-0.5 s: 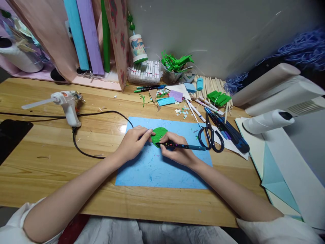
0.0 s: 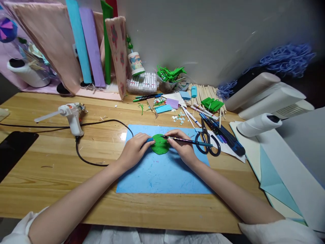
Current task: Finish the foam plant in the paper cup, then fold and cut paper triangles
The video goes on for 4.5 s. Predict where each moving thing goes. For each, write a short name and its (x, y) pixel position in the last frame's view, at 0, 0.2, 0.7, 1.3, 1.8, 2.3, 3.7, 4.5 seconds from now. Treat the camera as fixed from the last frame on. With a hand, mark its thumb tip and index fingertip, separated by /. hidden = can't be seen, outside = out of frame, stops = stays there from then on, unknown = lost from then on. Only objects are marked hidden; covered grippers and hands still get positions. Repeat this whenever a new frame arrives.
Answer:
green foam disc: (160, 144) (159, 144) (157, 142) (160, 146) (156, 141) (128, 110) stops
black and teal pen: (188, 141) (185, 141) (178, 150) (187, 128) hidden hidden (185, 124) (185, 124)
white hot glue gun: (73, 116) (73, 116) (73, 116) (73, 116) (73, 116) (73, 116) (73, 116) (78, 122)
left hand: (153, 142)/(154, 144) (154, 144)/(154, 145) (159, 155)/(155, 156) (159, 148)/(155, 134) (159, 150)/(154, 131) (133, 112)/(124, 104) (155, 111)/(159, 114) (21, 159)/outside
right hand: (168, 139)/(166, 137) (166, 142)/(162, 139) (158, 155)/(160, 152) (174, 132)/(171, 129) (184, 128)/(178, 128) (180, 132)/(175, 133) outside/(70, 228) (68, 135)/(73, 129)

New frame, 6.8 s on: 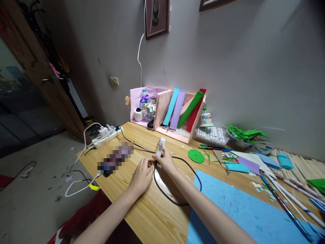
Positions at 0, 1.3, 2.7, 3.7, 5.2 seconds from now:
right hand: (154, 155)/(157, 150) outside unknown

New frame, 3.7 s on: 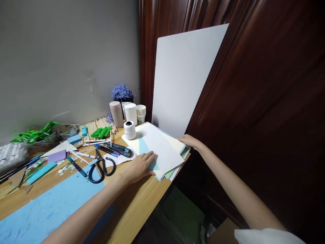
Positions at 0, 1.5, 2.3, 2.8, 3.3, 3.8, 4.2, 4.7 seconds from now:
stack of cream and blue paper: (170, 144) (166, 140) (166, 135) (165, 133) (169, 114) (154, 105) (10, 221) (2, 234)
white paper sheet: (161, 150) (149, 135) (156, 141) (137, 161) stops
left hand: (157, 174)/(158, 156) (141, 155)/(145, 151) (148, 162)/(150, 152) (140, 130)/(134, 125) (139, 132)/(134, 127) (108, 133)/(117, 135) outside outside
right hand: (177, 140)/(180, 145) (169, 127)/(169, 126) (171, 125)/(171, 125) (170, 122)/(169, 122) (175, 95)/(177, 94) (176, 104)/(180, 98) (78, 187)/(88, 183) (72, 190)/(87, 187)

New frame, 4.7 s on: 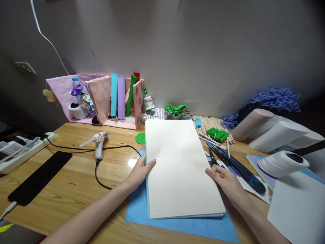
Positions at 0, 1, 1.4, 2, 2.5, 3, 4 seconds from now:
stack of cream and blue paper: (178, 166) (137, 140) (158, 158) (189, 187) (186, 196) (187, 194) (187, 183)
cream paper sheet: hidden (203, 176) (217, 179) (232, 193) stops
left hand: (156, 159)/(157, 152) (127, 138)/(127, 133) (140, 144)/(138, 139) (164, 173)/(167, 160) (169, 182)/(174, 161) (165, 176)/(160, 154) (151, 161)/(163, 167)
right hand: (205, 170)/(215, 179) (227, 172)/(234, 180) (225, 170)/(227, 176) (208, 174)/(203, 163) (200, 173)/(196, 168) (202, 173)/(197, 166) (208, 174)/(206, 161)

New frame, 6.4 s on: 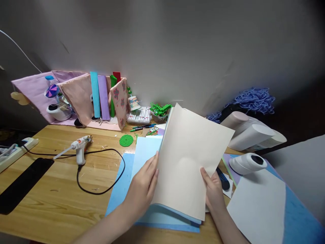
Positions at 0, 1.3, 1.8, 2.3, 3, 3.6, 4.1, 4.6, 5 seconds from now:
stack of cream and blue paper: (188, 163) (188, 170) (186, 163) (182, 170) (183, 164) (186, 160) (185, 167) (187, 172) (179, 171)
left hand: (157, 174)/(159, 153) (163, 170)/(171, 170) (165, 171)/(159, 160) (158, 166)/(163, 157) (158, 167)/(160, 158) (153, 168)/(151, 153) (176, 191)/(181, 167) (204, 194)/(173, 151) (191, 193)/(180, 157)

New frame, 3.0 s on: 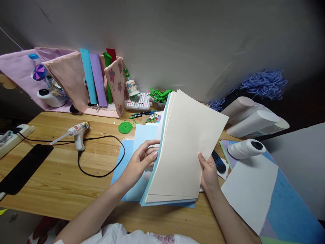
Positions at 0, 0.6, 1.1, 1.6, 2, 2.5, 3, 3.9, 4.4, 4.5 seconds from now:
stack of cream and blue paper: (183, 149) (185, 146) (185, 152) (186, 157) (178, 155) (178, 158) (175, 159) (173, 156) stops
left hand: (158, 152)/(160, 143) (153, 153)/(150, 139) (175, 174)/(181, 152) (203, 176)/(173, 136) (189, 175)/(179, 143) (163, 157)/(159, 144) (152, 157)/(151, 148) (153, 151)/(157, 151) (154, 151)/(152, 142) (155, 152)/(151, 143)
right hand: (200, 153)/(202, 143) (201, 153)/(204, 144) (197, 154)/(198, 145) (202, 153)/(205, 140) (197, 155)/(198, 143) (189, 155)/(197, 142) (189, 154)/(197, 142) (188, 155)/(196, 142) (188, 155)/(193, 143) (188, 155)/(193, 142)

